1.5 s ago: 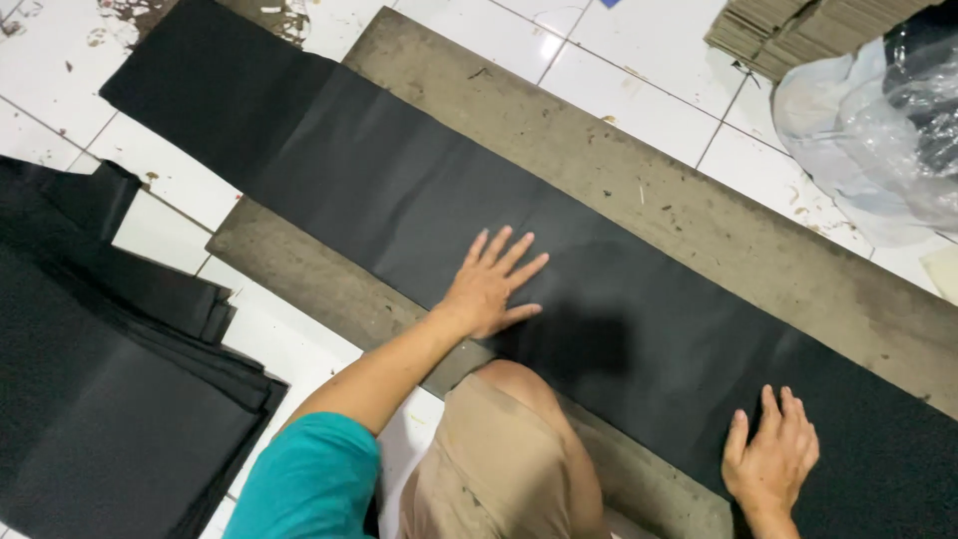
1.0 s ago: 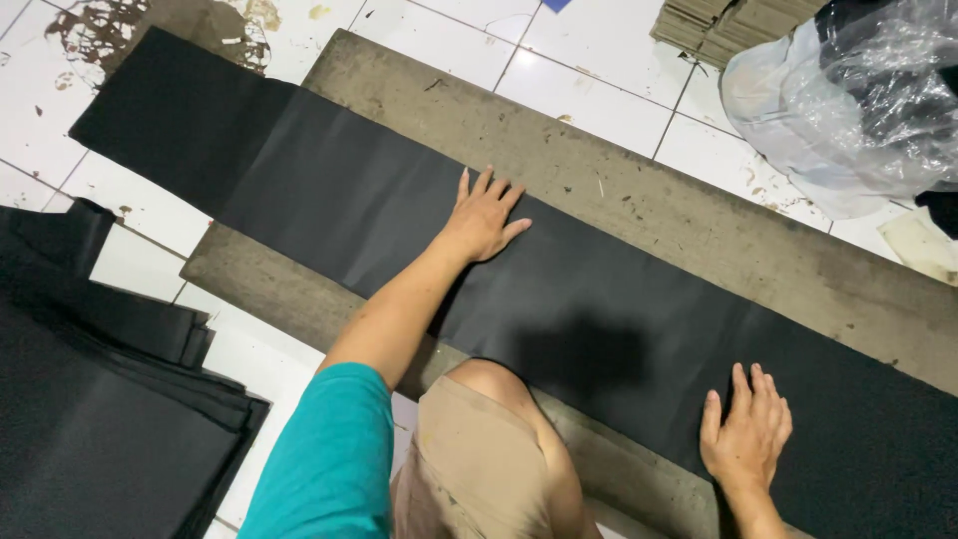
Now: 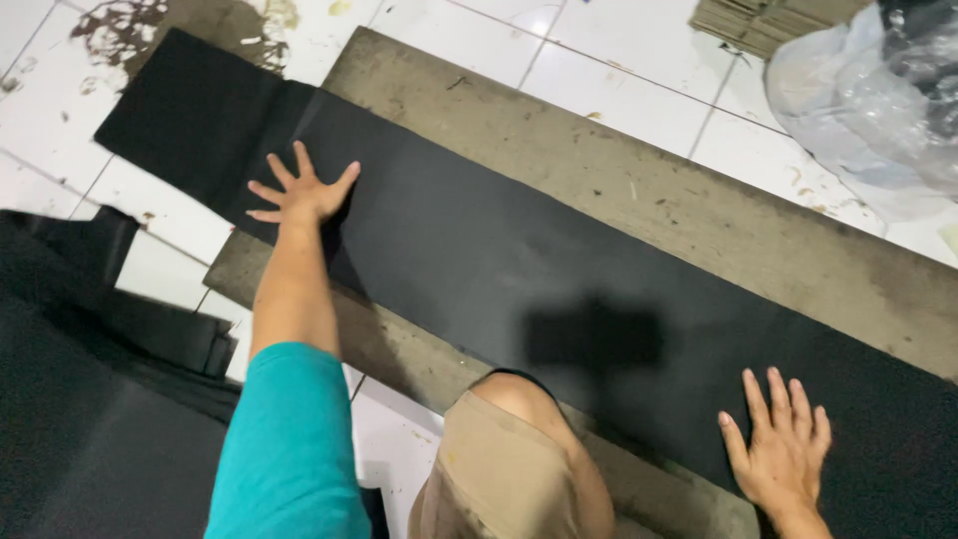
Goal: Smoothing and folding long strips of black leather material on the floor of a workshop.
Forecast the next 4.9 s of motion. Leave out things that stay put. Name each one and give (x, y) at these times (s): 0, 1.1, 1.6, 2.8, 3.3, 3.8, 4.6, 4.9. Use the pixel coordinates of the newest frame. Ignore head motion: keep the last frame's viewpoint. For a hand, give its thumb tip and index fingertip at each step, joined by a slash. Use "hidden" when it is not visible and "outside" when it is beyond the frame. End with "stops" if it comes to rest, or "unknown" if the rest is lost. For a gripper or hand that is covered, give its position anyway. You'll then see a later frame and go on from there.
long black leather strip: (524, 274) (524, 274) (524, 274) (629, 321) (637, 319) (658, 329) (680, 335) (672, 330)
left hand: (353, 165)/(296, 148) (506, 290)/(493, 235) (577, 341)/(595, 275) (582, 344)/(605, 280) stops
right hand: (724, 419)/(752, 376) (953, 475)/outside (877, 429)/(922, 406) outside outside outside outside outside

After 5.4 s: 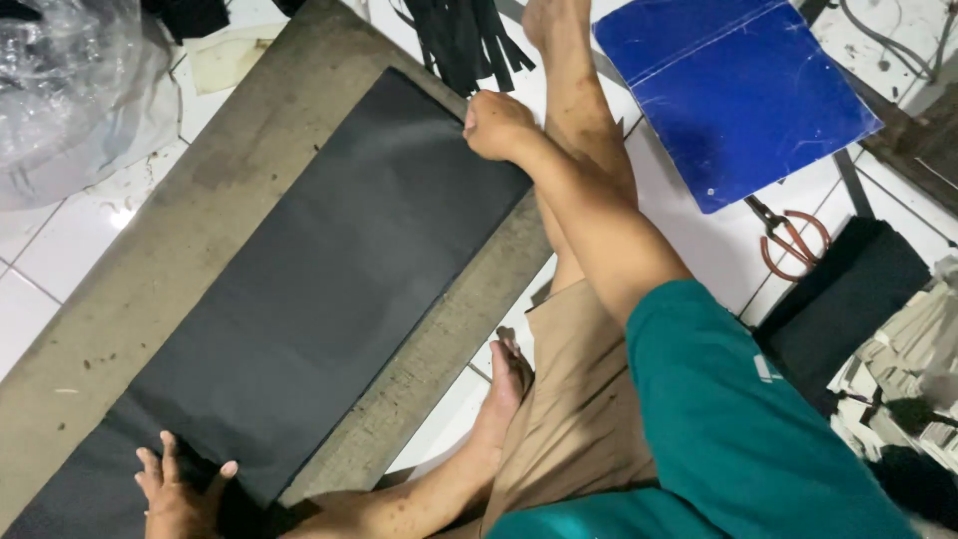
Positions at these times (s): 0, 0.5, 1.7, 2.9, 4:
long black leather strip: (262, 337) (264, 346) (207, 434) stops
long black leather strip: hidden hidden outside outside (159, 532)
left hand: (239, 469)/(165, 434) (236, 475)/(165, 441) (253, 440)/(194, 416) outside outside
right hand: (475, 135)/(478, 135) (475, 142)/(480, 143) (342, 291)/(320, 254) outside (226, 425)/(214, 414)

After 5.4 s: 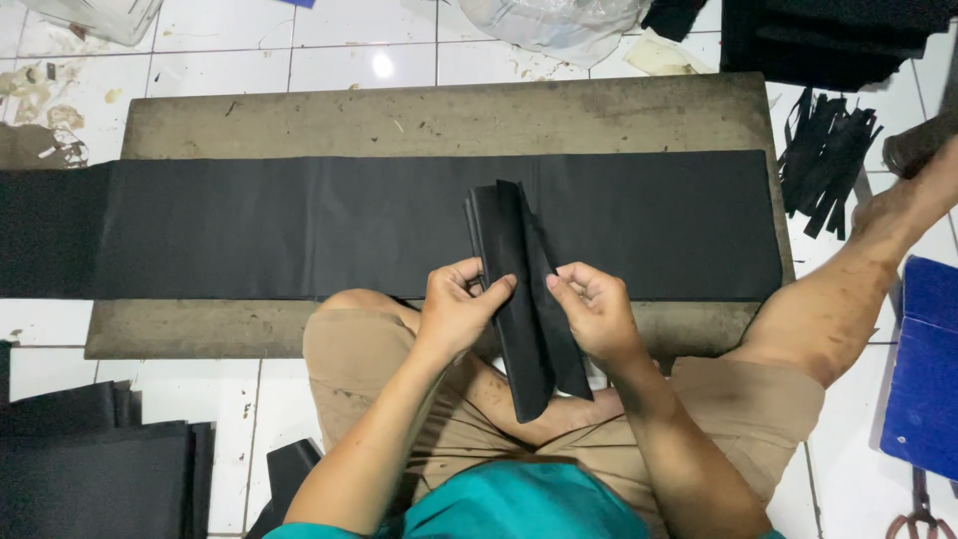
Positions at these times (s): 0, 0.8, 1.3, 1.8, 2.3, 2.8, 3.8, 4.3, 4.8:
long black leather strip: (521, 299) (542, 224) (572, 220) (617, 219) (621, 220) (620, 217) (600, 224) (600, 221) (610, 213)
left hand: (508, 285)/(506, 278) (470, 198)/(468, 197) (496, 195)/(489, 191) (540, 194)/(533, 191) (544, 201)/(536, 197) (542, 199)/(534, 193) (535, 199)/(527, 194) (536, 198)/(528, 194) (579, 234)/(540, 214)
right hand: (553, 279)/(544, 285) (687, 218)/(694, 217) (716, 224)/(730, 214) (773, 223)/(782, 221) (785, 219)/(788, 217) (715, 203)/(733, 180) (713, 206)/(744, 186) (704, 208)/(739, 188) (656, 210)/(674, 183)

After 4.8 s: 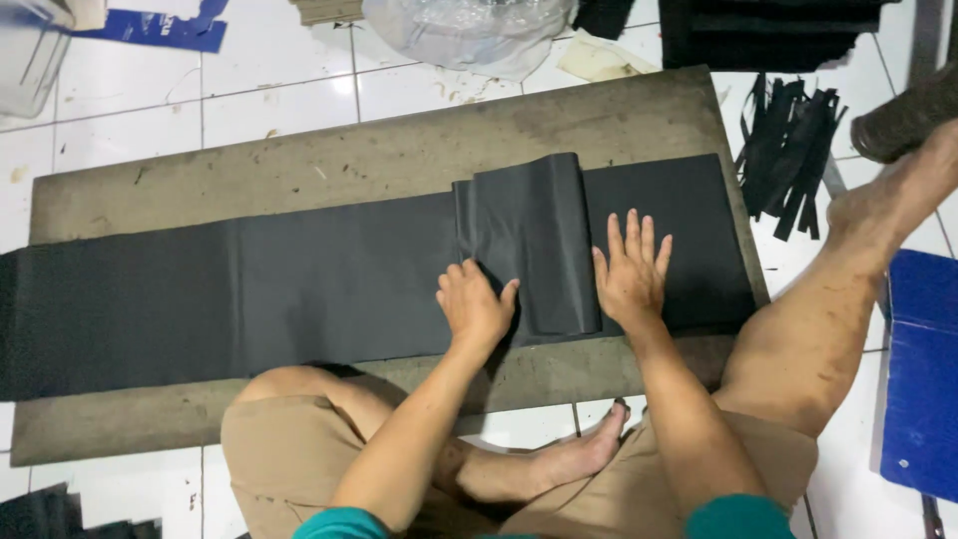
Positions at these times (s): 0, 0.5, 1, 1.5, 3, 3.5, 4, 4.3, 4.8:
long black leather strip: (554, 252) (570, 249) (441, 266) (399, 281) (360, 301) (367, 301) (370, 302) (384, 288) (384, 288)
left hand: (517, 287)/(474, 269) (491, 293)/(471, 278) (206, 335)/(215, 340) (164, 361)/(162, 367) (41, 399)/(31, 429) (54, 408)/(24, 437) (34, 432)/outside (54, 361)/outside (217, 292)/(170, 263)

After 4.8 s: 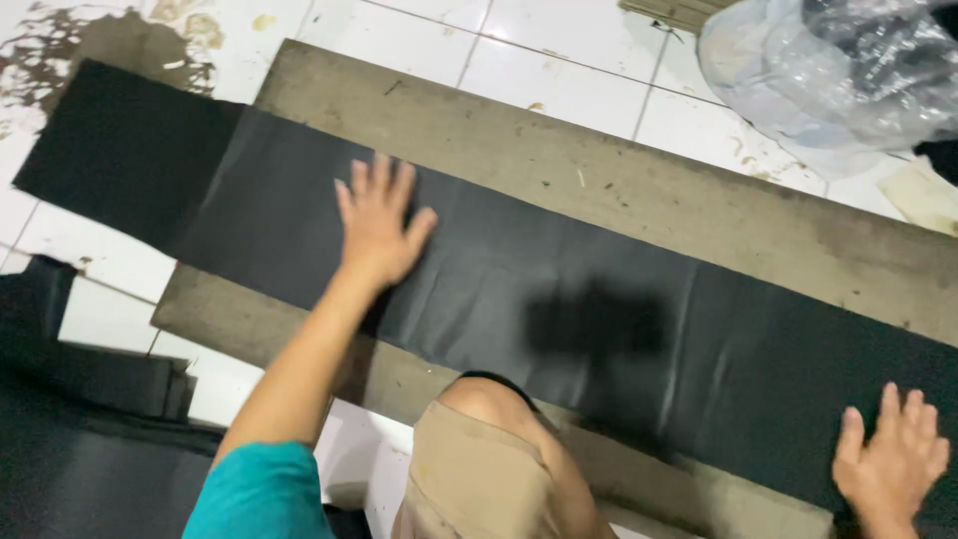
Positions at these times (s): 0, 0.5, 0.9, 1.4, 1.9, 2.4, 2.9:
left hand: (431, 218)/(406, 165) (515, 309)/(516, 250) (497, 308)/(521, 242) (485, 289)/(526, 241) (487, 288)/(525, 250) (503, 296)/(511, 248) (554, 261)/(551, 214)
right hand: (857, 418)/(901, 395) (792, 374)/(823, 352) (740, 350)/(787, 325) (920, 443)/outside (917, 384)/outside outside/(947, 461) (745, 351)/(781, 316)

